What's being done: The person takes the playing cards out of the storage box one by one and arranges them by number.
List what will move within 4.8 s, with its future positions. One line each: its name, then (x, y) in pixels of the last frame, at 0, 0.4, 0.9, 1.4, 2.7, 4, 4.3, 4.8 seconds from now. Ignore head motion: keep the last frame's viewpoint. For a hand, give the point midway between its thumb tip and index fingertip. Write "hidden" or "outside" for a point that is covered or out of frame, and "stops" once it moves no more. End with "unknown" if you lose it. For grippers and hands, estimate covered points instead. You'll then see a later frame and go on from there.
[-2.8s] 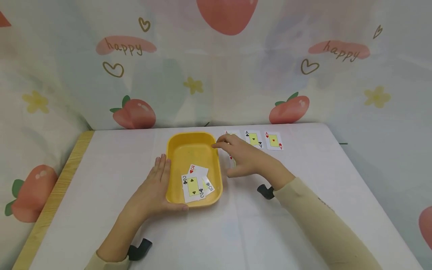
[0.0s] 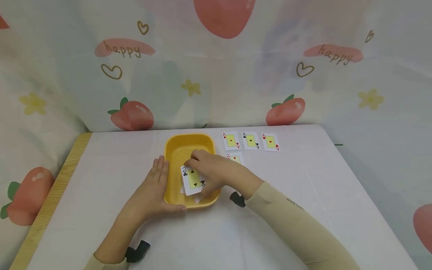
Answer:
two of clubs playing card: (193, 179) (200, 174) (212, 165) (229, 163) (257, 161) stops
right hand: (199, 182) (206, 175) (218, 167) (236, 163) (263, 161) (252, 157) (230, 161) (209, 176)

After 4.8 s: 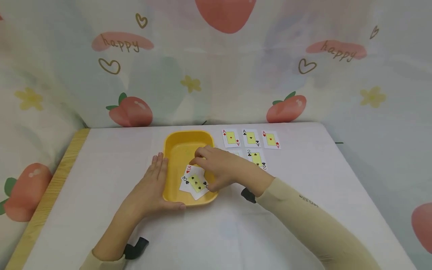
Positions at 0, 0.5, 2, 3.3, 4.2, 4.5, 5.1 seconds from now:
three of spades playing card: (196, 183) (195, 185) (199, 187) (236, 183) (241, 188) stops
three of hearts playing card: (192, 173) (192, 173) (192, 173) (192, 173) (192, 173) (192, 173) (189, 187)
right hand: (208, 174) (201, 186) (199, 179) (239, 169) (236, 170) (215, 169) (200, 185)

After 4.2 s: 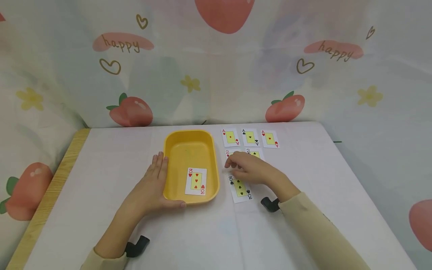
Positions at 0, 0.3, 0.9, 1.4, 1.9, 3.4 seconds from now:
three of hearts playing card: (196, 181) (196, 181) (191, 183) (189, 185) (184, 183) hidden
right hand: (236, 169) (215, 168) (200, 184) (196, 184) (193, 184) unknown

